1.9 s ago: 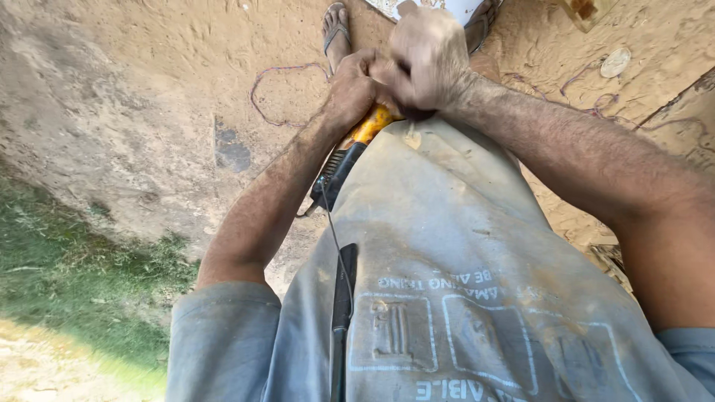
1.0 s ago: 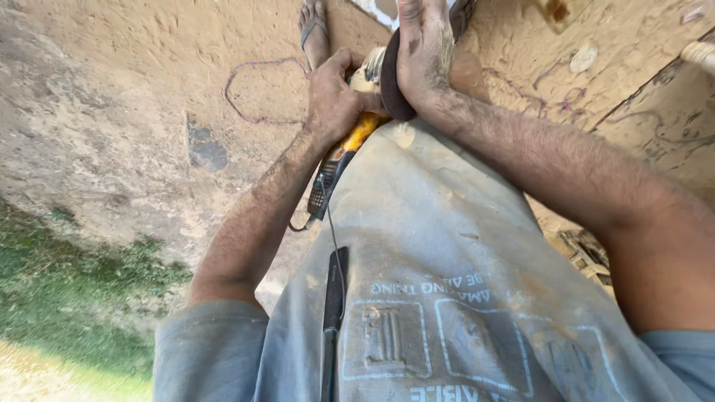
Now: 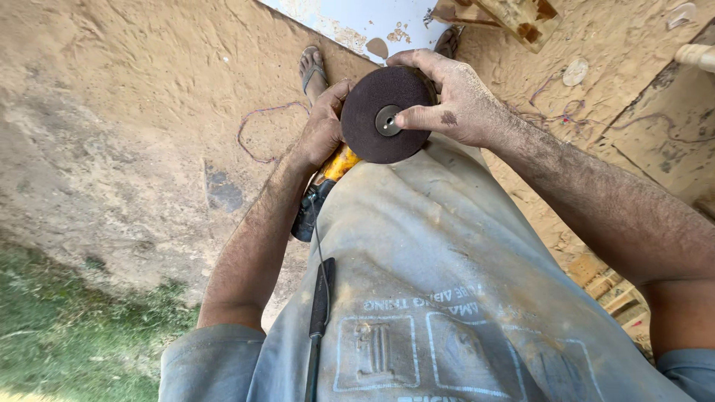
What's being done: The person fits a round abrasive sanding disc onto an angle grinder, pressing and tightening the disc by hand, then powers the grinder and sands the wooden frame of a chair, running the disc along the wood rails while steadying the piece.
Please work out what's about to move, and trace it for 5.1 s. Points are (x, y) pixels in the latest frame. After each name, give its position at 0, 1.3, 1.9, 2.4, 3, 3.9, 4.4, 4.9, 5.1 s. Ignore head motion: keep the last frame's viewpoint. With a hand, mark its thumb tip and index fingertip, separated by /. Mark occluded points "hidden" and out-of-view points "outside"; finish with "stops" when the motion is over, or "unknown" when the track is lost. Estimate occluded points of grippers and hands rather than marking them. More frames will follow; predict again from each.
yellow and black angle grinder with dark sanding disc: (344, 159) (333, 203) (336, 194) (335, 192) (336, 183) (333, 163) (328, 145) (309, 129) (291, 112)
left hand: (363, 131)/(370, 96) (354, 183)/(346, 146) (354, 175)/(355, 129) (357, 173)/(353, 131) (355, 164)/(351, 122) (345, 135)/(351, 79) (338, 119)/(337, 75) (319, 92)/(320, 66) (295, 77)/(298, 60)
right hand: (396, 126)/(393, 64) (399, 180)/(387, 157) (406, 162)/(390, 139) (403, 153)/(388, 139) (374, 140)/(406, 113) (371, 124)/(392, 84) (413, 122)/(441, 92) (374, 101)/(308, 81) (345, 96)/(299, 35)

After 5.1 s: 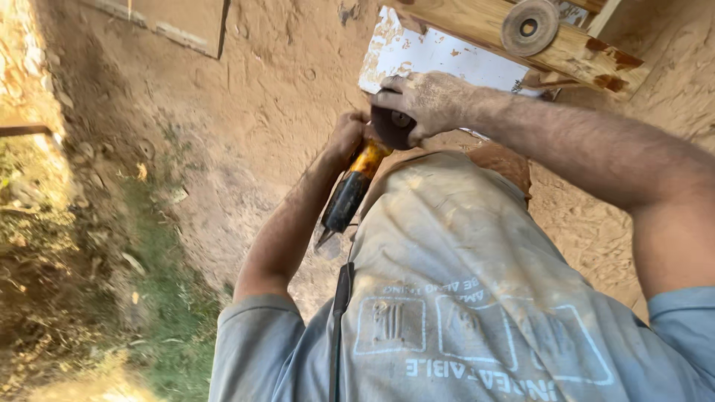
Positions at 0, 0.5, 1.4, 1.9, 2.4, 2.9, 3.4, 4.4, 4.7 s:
yellow and black angle grinder with dark sanding disc: (371, 156) (389, 177) (403, 190) (413, 186) (408, 187) (408, 188) (414, 191) (374, 111) (330, 78)
left hand: (376, 132)/(380, 121) (390, 155)/(394, 144) (406, 172)/(405, 152) (415, 163)/(415, 145) (420, 153)/(419, 144) (423, 158)/(422, 147) (420, 167)/(424, 154) (380, 132)/(393, 119) (327, 98)/(352, 71)
right hand: (411, 142)/(378, 102) (439, 158)/(380, 132) (429, 148)/(435, 128) (440, 125)/(439, 125) (408, 143)/(421, 135) (422, 156)/(435, 124) (453, 120)/(452, 118) (427, 132)/(435, 130) (393, 164)/(386, 140)

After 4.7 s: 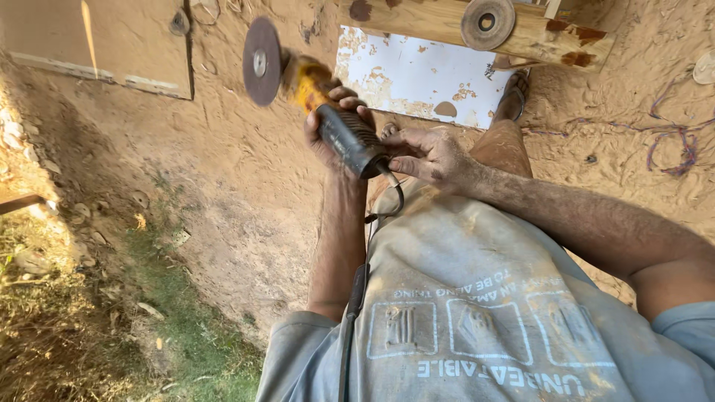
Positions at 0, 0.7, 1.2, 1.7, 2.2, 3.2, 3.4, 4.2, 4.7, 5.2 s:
yellow and black angle grinder with dark sanding disc: (313, 94) (327, 140) (350, 132) (353, 122) (349, 119) (350, 115) (351, 115) (349, 119) (346, 116) (341, 117)
worn tan grinding disc: (487, 22) (487, 22) (421, 33) (356, 61) (355, 48) (357, 49) (357, 49) (365, 64) (362, 67) (363, 90)
left hand: (314, 116)/(333, 82) (330, 157)/(346, 136) (354, 152)/(370, 133) (364, 140)/(377, 126) (363, 139)/(373, 125) (369, 130)/(380, 127) (370, 131)/(382, 128) (368, 135)/(378, 127) (366, 133)/(376, 125) (363, 132)/(376, 124)
right hand: (395, 169)/(382, 145) (455, 56)/(480, 19) (432, 15)/(425, 12) (369, 75)/(370, 67) (373, 63)/(376, 54) (372, 75)/(375, 65) (372, 79)/(378, 70) (379, 88)/(388, 82) (377, 93)/(387, 89) (378, 112)/(383, 107)

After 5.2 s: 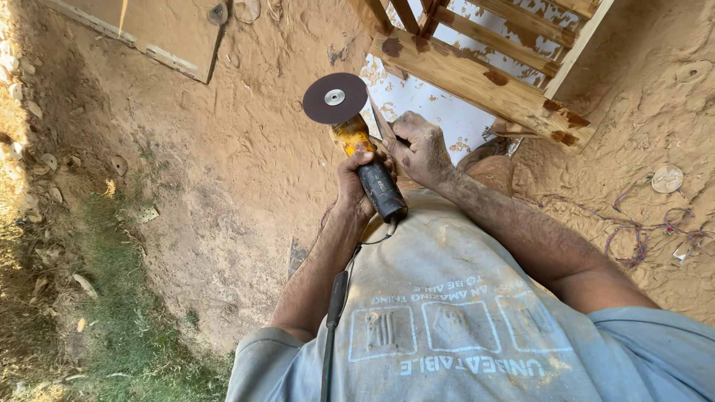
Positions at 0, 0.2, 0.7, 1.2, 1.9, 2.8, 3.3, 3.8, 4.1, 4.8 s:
yellow and black angle grinder with dark sanding disc: (353, 137) (351, 137) (357, 141) (360, 137) (356, 137) (359, 137) (357, 134) (367, 131) stops
worn tan grinding disc: (379, 119) (380, 130) (386, 104) (391, 90) (389, 98) (389, 103) (385, 104) (400, 87) (394, 89) (399, 90)
left hand: (369, 156)/(381, 153) (366, 156)/(378, 153) (370, 159)/(383, 158) (372, 158)/(381, 154) (370, 157)/(380, 152) (373, 158)/(383, 152) (374, 156)/(384, 152) (380, 153)/(391, 151) (378, 154)/(388, 151) (384, 153)/(394, 152)
right hand: (387, 141)/(393, 138) (394, 147)/(398, 147) (395, 126)/(396, 118) (402, 108)/(402, 101) (395, 114)/(396, 102) (393, 117)/(397, 115) (392, 123)/(395, 121) (409, 107)/(410, 98) (401, 112)/(400, 99) (402, 111)/(408, 109)

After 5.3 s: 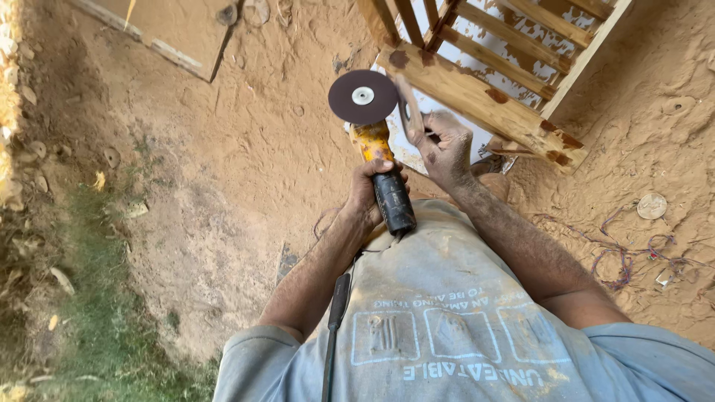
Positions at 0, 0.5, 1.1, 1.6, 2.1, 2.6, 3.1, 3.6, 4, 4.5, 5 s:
yellow and black angle grinder with dark sanding disc: (373, 142) (362, 158) (337, 140) (351, 145) (425, 148) (518, 152) (537, 151) (540, 149) (542, 147) (527, 142) (516, 139)
worn tan grinding disc: (409, 108) (500, 115) (496, 119) stops
left hand: (389, 165)/(398, 164) (369, 176)/(377, 166) (342, 156)/(356, 146) (353, 158)/(368, 154) (431, 176)/(410, 151) (377, 226)/(355, 211) (373, 334)/(359, 327) (370, 294)/(353, 284) (381, 304)/(365, 295) stops
right hand: (411, 132)/(413, 127) (508, 115)/(509, 115) (391, 207)/(392, 190) (378, 220)/(392, 195) (407, 201)/(410, 178) (530, 181)/(537, 157) (541, 171)/(552, 141) (541, 166)/(556, 132) (540, 164)/(554, 129) (527, 160)/(541, 125) (521, 155)/(536, 123)

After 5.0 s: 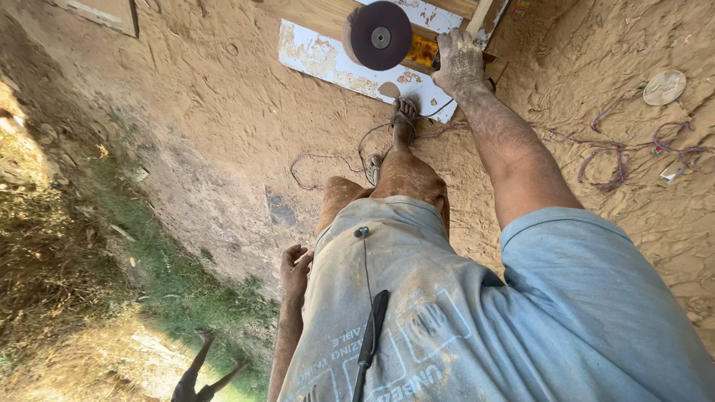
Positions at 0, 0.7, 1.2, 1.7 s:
left hand: (309, 251)/(300, 243) (311, 250)/(300, 242) (324, 253)/(311, 246) (313, 270)/(299, 250)

